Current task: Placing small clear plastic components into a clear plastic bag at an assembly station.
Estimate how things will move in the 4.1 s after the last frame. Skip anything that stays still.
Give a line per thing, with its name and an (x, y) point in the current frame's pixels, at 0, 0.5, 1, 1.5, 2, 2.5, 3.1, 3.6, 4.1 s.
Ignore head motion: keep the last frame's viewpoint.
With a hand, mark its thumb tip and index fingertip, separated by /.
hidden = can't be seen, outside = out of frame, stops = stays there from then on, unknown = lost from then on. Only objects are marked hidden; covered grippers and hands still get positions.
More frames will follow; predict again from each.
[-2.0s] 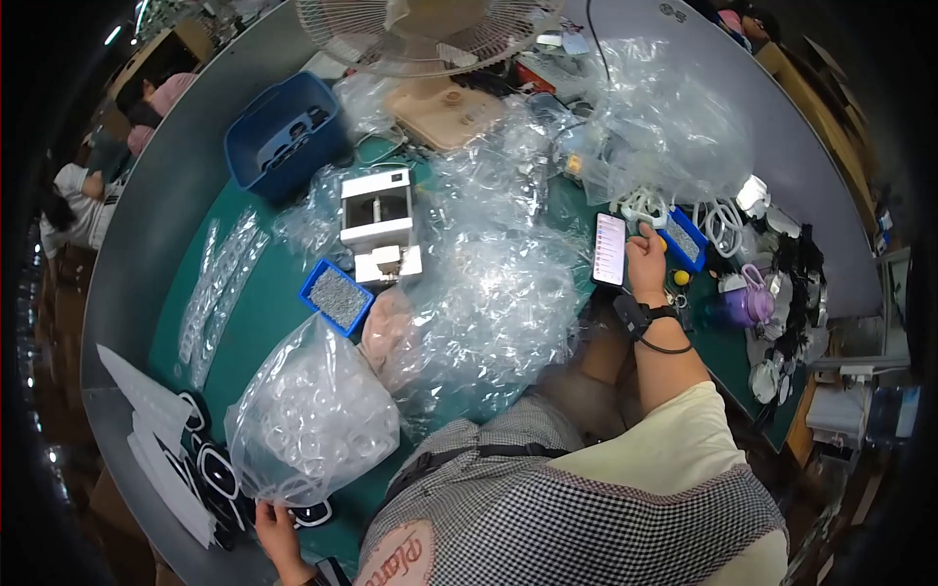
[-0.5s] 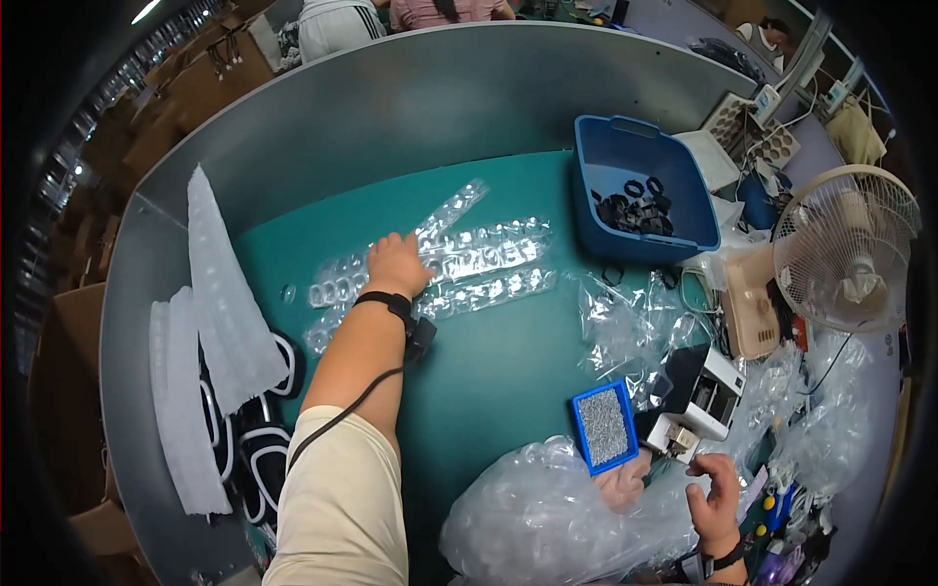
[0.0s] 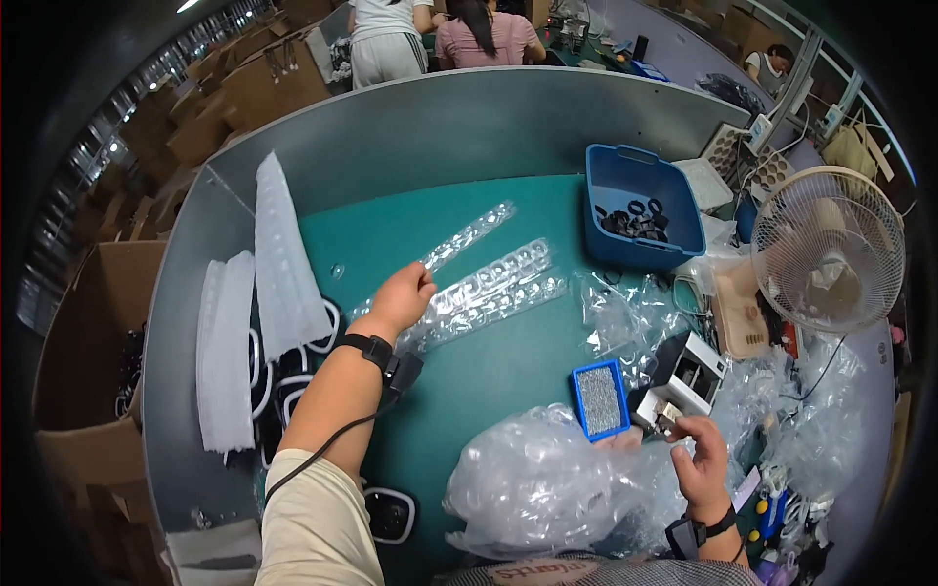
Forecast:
film-wrapped strip of clear components: (462, 287) (464, 292) (430, 292) outside outside (735, 541) outside outside (724, 578)
left hand: (433, 289)/(422, 286) (459, 314)/(445, 289) (434, 303)/(430, 309) outside outside (592, 570)/(594, 549) unknown
right hand: (674, 450)/(680, 425) (728, 505)/(737, 485) (679, 494)/(683, 468) outside/(657, 475) unknown

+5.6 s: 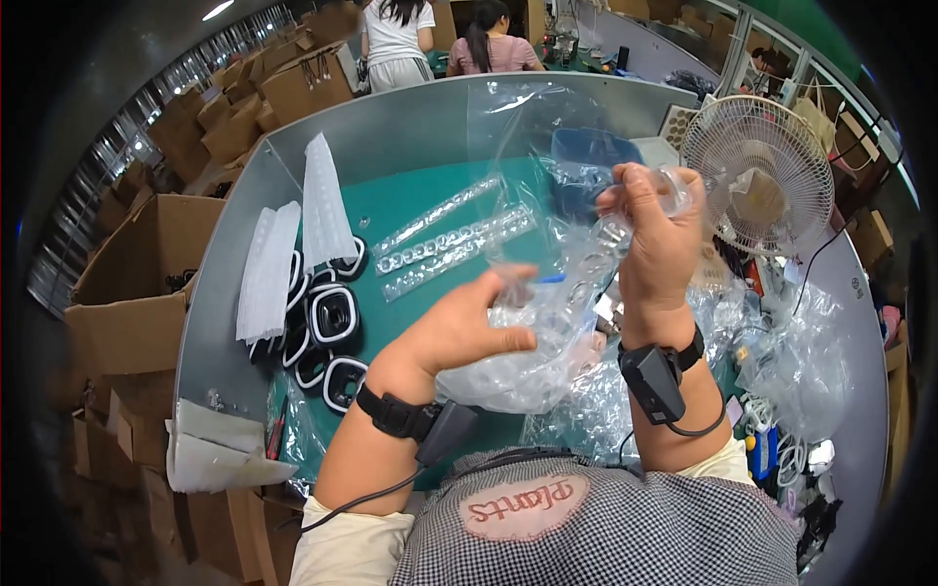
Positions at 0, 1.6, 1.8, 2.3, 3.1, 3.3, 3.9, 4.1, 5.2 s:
film-wrapped strip of clear components: (598, 256) (503, 221) (480, 223) (480, 237) (456, 225) (450, 222) (446, 215) (467, 228) (463, 222)
left hand: (538, 346)/(525, 277) (392, 268)/(348, 224) (383, 190)/(418, 176) (428, 198)/(438, 213) (405, 190)/(419, 201) (386, 187)/(402, 198) (380, 174)/(397, 179) (443, 254)/(444, 231) (401, 319)/(397, 316)
right hand: (635, 171)/(649, 173) (524, 146)/(532, 151) (493, 151)/(498, 149) (507, 193)/(502, 181) (468, 229)/(457, 224) (462, 242)/(466, 243) (458, 292)/(469, 289) (501, 240)/(505, 242) (507, 247)/(506, 250)

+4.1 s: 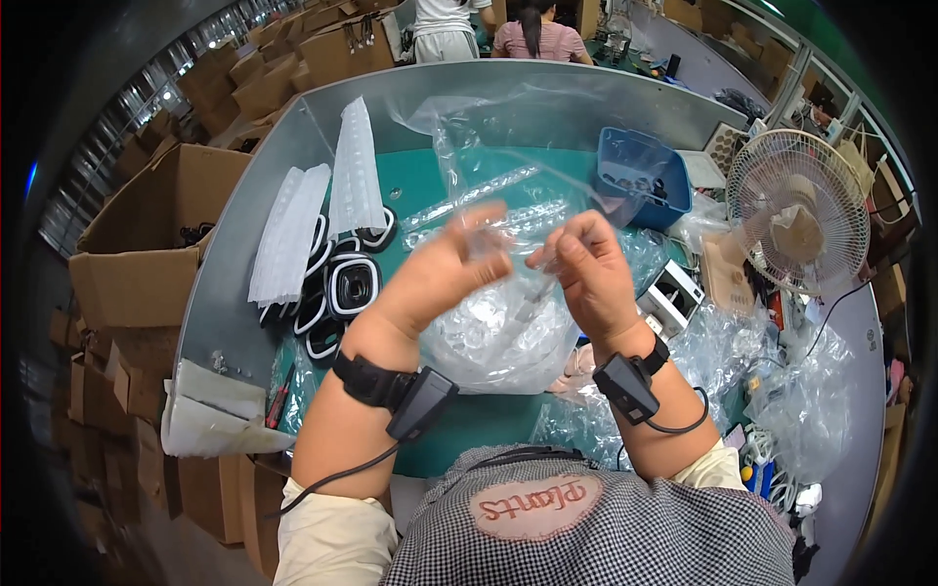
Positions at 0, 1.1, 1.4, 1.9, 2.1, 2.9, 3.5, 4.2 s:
film-wrapped strip of clear components: (528, 220) (516, 211) (582, 199) (657, 392) (661, 413) hidden hidden hidden
film-wrapped strip of clear components: hidden (484, 239) (484, 239) (484, 239) (484, 239) (491, 232) (482, 200) (625, 154)
left hand: (502, 246)/(499, 219) (435, 305)/(431, 301) (443, 305)/(437, 298) (413, 294)/(416, 296) (412, 284)/(414, 287) (462, 264)/(453, 249) (462, 233)/(454, 209) (484, 218)/(479, 217)
right hand: (563, 239)/(564, 242) (560, 245)/(557, 247) (599, 231)/(589, 227) (661, 390)/(651, 379) (659, 423)/(658, 411) (658, 407)/(662, 396) (682, 349)/(683, 337) (653, 90)/(605, 76)

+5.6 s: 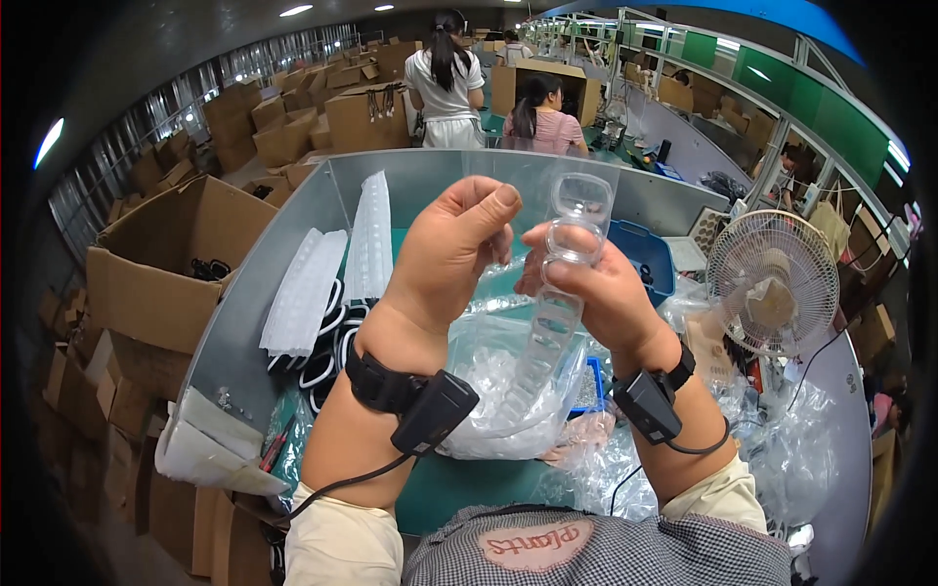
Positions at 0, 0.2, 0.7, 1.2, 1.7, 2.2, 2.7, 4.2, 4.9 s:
film-wrapped strip of clear components: (557, 293) (554, 295) (564, 302) (559, 293) (523, 294) (523, 295) (514, 298) (511, 299) (454, 278)
left hand: (505, 185)/(523, 199) (513, 187)/(518, 202) (474, 188)/(480, 204) (468, 189)/(483, 209) (474, 200)/(495, 221) (507, 212)/(532, 240) (489, 210)/(513, 236) (490, 179)/(516, 201) (408, 138)/(435, 146)
right hand: (550, 271)/(522, 227) (560, 226)/(547, 209) (573, 223)/(580, 196) (581, 230)/(581, 179) (569, 260)/(563, 255) (544, 303)/(547, 256) (525, 329)/(521, 326) (518, 371)/(517, 334) (503, 397)/(506, 388)

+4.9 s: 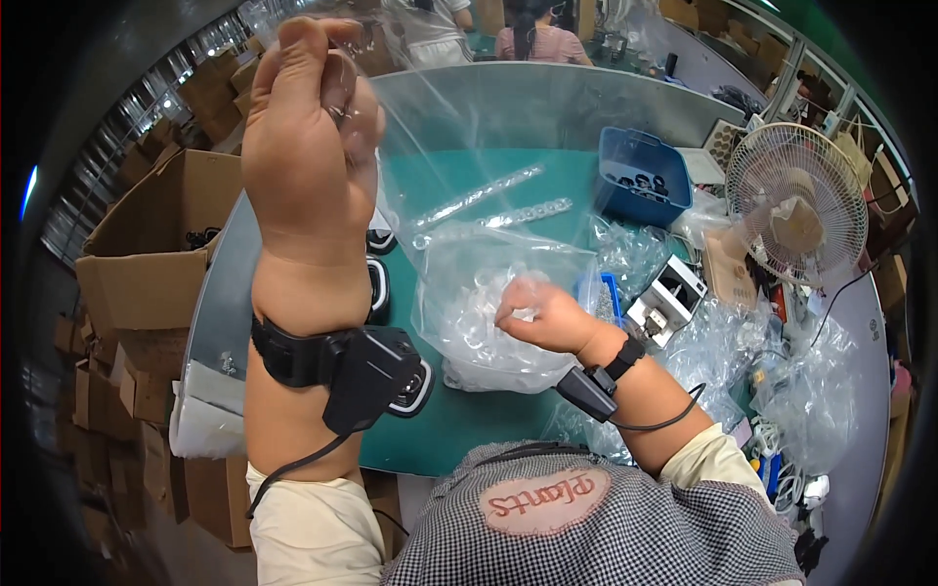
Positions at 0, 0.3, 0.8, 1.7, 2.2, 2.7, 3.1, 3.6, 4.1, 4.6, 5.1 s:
film-wrapped strip of clear components: (432, 190) (409, 170) (375, 171) (675, 380) hidden hidden hidden hidden hidden hidden hidden
film-wrapped strip of clear components: (498, 221) (498, 221) (498, 221) (498, 221) (498, 221) (495, 230) (489, 162) (560, 167) (669, 249) (629, 260) (665, 324)
left hand: (314, 29)/(351, 30) (252, 38)/(287, 35) (180, 102)/(208, 92) (519, 360)/(534, 345) (429, 209)/(429, 216) (483, 245)/(474, 227) (481, 177)/(466, 157) (495, 245)/(461, 162) (589, 407)/(592, 343) (652, 291)/(626, 271) (650, 280)/(613, 274)
right hand: (507, 322)/(510, 312) (507, 317)/(509, 307) (603, 252)/(591, 227) (647, 400)/(680, 384) (683, 399)/(692, 398) (723, 376)/(725, 382) (680, 286)/(679, 284) (658, 157)/(616, 125) (738, 229)/(689, 154) (595, 329)/(634, 191) (719, 291)/(644, 208)

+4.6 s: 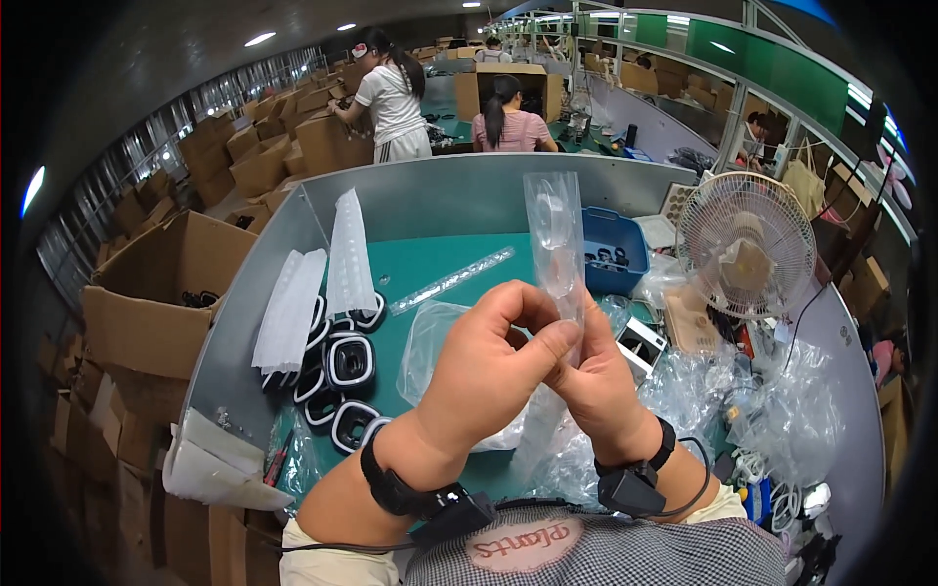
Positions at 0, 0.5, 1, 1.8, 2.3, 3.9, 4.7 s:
film-wrapped strip of clear components: (557, 315) (580, 354) (649, 243) (519, 279) (510, 303) (477, 329) (484, 343)
left hand: (570, 333)/(552, 322) (557, 320)/(534, 321) (598, 312)/(575, 304) (505, 324)/(493, 282) (472, 280)/(478, 293) (418, 315)/(429, 331) (456, 315)/(462, 331)
right hand: (530, 364)/(558, 265) (598, 318)/(551, 275) (748, 81)/(656, 71) (503, 268)/(508, 252) (501, 309)/(511, 284) (505, 301)/(506, 310) (480, 380)/(476, 346)

